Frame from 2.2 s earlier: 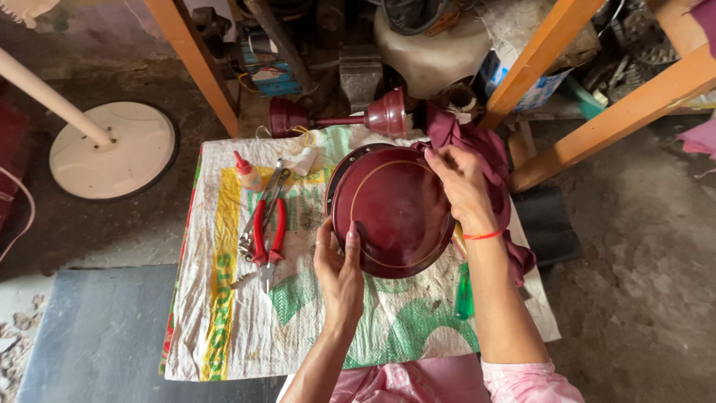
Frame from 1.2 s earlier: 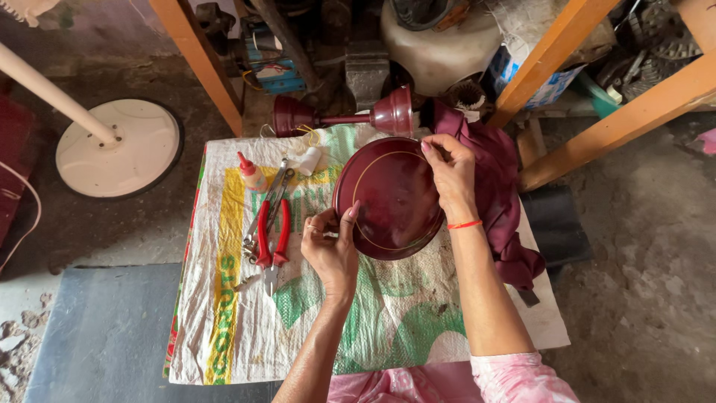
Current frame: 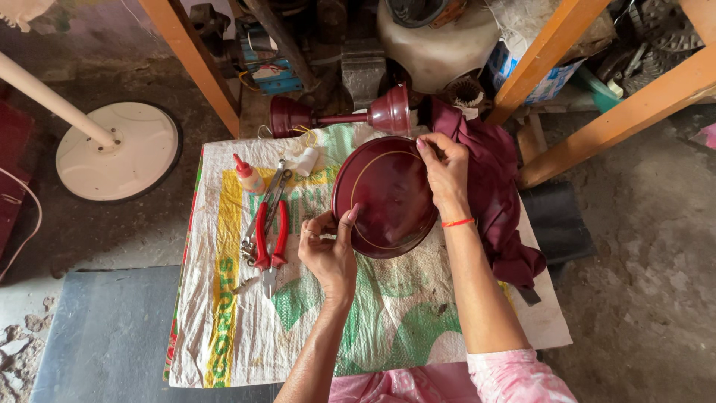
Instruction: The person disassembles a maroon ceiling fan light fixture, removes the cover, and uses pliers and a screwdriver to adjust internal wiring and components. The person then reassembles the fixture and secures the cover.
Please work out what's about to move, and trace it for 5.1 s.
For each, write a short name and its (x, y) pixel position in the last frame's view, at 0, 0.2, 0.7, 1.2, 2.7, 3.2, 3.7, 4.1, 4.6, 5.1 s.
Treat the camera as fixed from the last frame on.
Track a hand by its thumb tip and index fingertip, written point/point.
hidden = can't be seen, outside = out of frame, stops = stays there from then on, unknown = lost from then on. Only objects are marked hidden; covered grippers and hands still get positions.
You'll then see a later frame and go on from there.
maroon round fan cover with gold ring: (386, 197) (386, 197) (384, 198) (384, 202) (384, 202) (454, 224) (453, 221) (414, 202) (406, 200) (394, 199)
left hand: (351, 212)/(340, 217) (350, 212)/(340, 216) (346, 213)/(337, 216) (339, 215)/(335, 219) (342, 215)/(337, 217) (483, 277)/(465, 269) (484, 270)/(465, 263) (381, 211)/(370, 219) (372, 212)/(363, 217) (354, 209)/(347, 215)
right hand: (419, 141)/(417, 140) (418, 141)/(416, 141) (417, 144)/(414, 140) (413, 149)/(410, 142) (420, 143)/(418, 137) (465, 169)/(457, 163) (459, 176)/(455, 171) (448, 143)/(450, 139) (436, 141)/(438, 139) (421, 137)/(424, 136)

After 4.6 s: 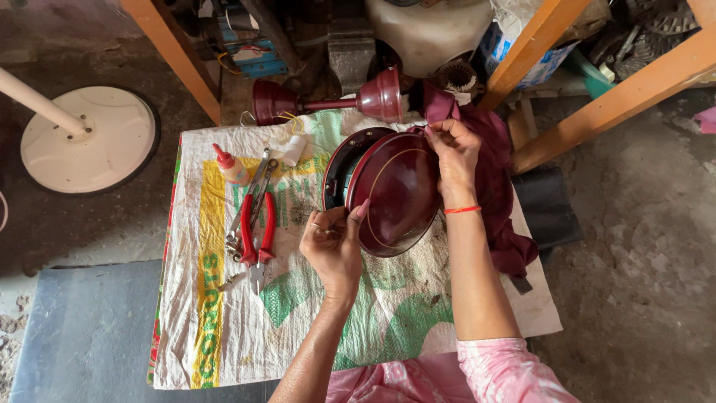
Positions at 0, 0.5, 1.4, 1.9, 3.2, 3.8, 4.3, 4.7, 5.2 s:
maroon round fan cover with gold ring: (396, 194) (384, 193) stops
left hand: (361, 208)/(352, 214) (342, 205)/(335, 212) (342, 202)/(334, 207) (339, 203)/(332, 206) (343, 217)/(313, 204) (342, 224)/(333, 219) (341, 223)/(333, 215) (338, 223)/(328, 216) (341, 213)/(331, 203)
right hand: (426, 131)/(428, 128) (411, 127)/(414, 126) (411, 130)/(410, 132) (433, 140)/(437, 137) (430, 174)/(425, 160) (432, 173)/(424, 162) (433, 173)/(424, 162) (433, 174)/(426, 165) (433, 177)/(426, 170)

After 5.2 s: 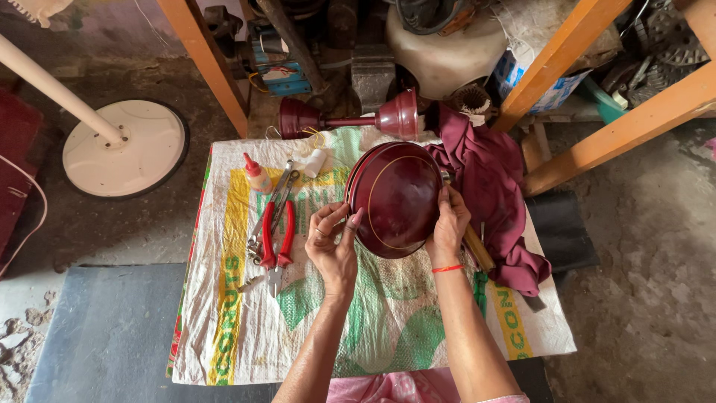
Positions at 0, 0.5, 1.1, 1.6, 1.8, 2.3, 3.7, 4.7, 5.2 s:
left hand: (359, 216)/(350, 207) (350, 220)/(344, 203) (365, 234)/(356, 217) (367, 231)/(358, 213) (364, 226)/(354, 209) (367, 213)/(358, 199) (365, 201)/(352, 185) (362, 194)/(341, 186) (351, 195)/(339, 191)

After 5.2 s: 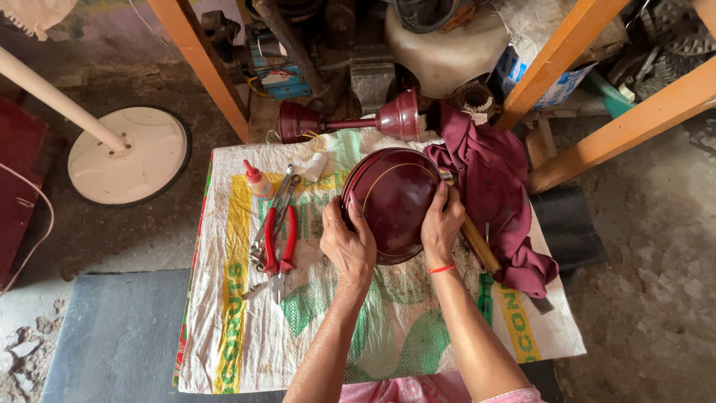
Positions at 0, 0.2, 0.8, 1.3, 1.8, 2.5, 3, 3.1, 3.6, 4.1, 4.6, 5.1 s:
left hand: (350, 200)/(339, 196) (342, 206)/(335, 203) (335, 208)/(338, 214) (332, 206)/(338, 221) (332, 206)/(337, 221) (332, 209)/(340, 222) (359, 198)/(348, 206) (366, 206)/(349, 207) (368, 213)/(336, 199) (376, 233)/(341, 213) stops
right hand: (445, 183)/(437, 188) (442, 178)/(433, 188) (436, 171)/(430, 181) (434, 171)/(430, 179) (432, 173)/(429, 172) (425, 167)/(424, 165) (433, 178)/(439, 157) (433, 178)/(438, 157) (437, 170)/(442, 158) (433, 170)/(436, 153) stops

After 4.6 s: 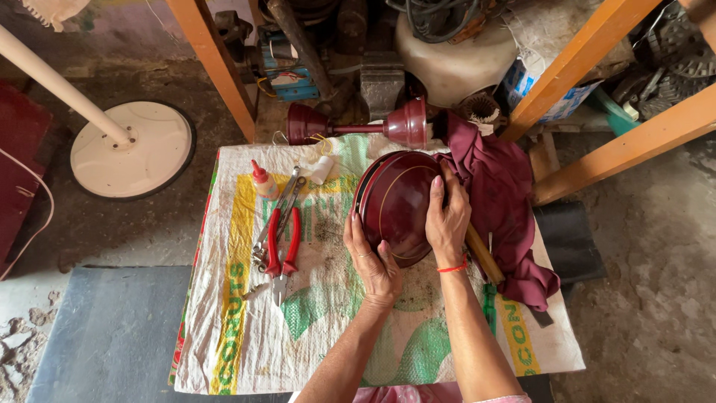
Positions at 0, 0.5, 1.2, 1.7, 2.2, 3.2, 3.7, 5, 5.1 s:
maroon round fan cover with gold ring: (405, 208) (402, 210) (402, 209) (403, 209) (402, 208) (400, 209) (397, 211) (428, 223) (427, 226)
left hand: (382, 239)/(352, 215) (382, 236)/(348, 215) (380, 234)/(348, 212) (375, 233)/(348, 211) (369, 235)/(345, 210) (366, 236)/(343, 214) (361, 235)/(348, 219) (432, 260)/(389, 235) (433, 263)/(390, 240)
right hand: (438, 179)/(443, 162) (435, 177)/(441, 161) (434, 178)/(443, 161) (435, 177)/(445, 162) (434, 179)/(446, 163) (431, 177)/(444, 161) (425, 172)/(438, 164) (454, 185)/(429, 181) (449, 184)/(425, 176)

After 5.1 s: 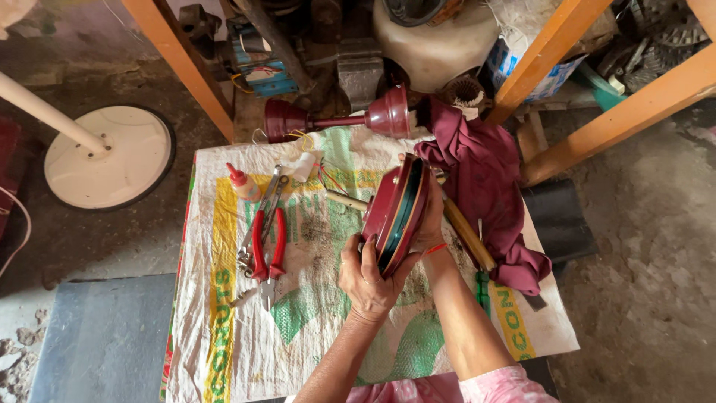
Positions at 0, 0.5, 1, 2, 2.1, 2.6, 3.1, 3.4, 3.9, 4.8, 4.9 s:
maroon round fan cover with gold ring: (412, 218) (422, 215) (408, 210) (405, 199) (405, 199) (410, 204) (408, 203) (405, 201) (406, 196) stops
maroon fan motor housing with stator and shaft: (386, 210) (392, 210) (380, 205) (379, 193) (379, 194) (382, 200) (380, 199) (380, 196) (380, 191) stops
left hand: (420, 255)/(372, 236) (425, 254)/(383, 230) (421, 248)/(367, 212) (425, 255)/(369, 186) (428, 257)/(372, 187) (438, 259)/(375, 194) (439, 260)/(374, 188) (436, 262)/(375, 185) (430, 266)/(379, 174) stops
right hand: (432, 172)/(407, 166) (416, 165)/(396, 156) (424, 161)/(399, 154) (434, 160)/(414, 139) (433, 161)/(415, 140) (418, 159)/(404, 140) (422, 158)/(405, 140) (422, 157)/(406, 140) (426, 158)/(408, 131) stops

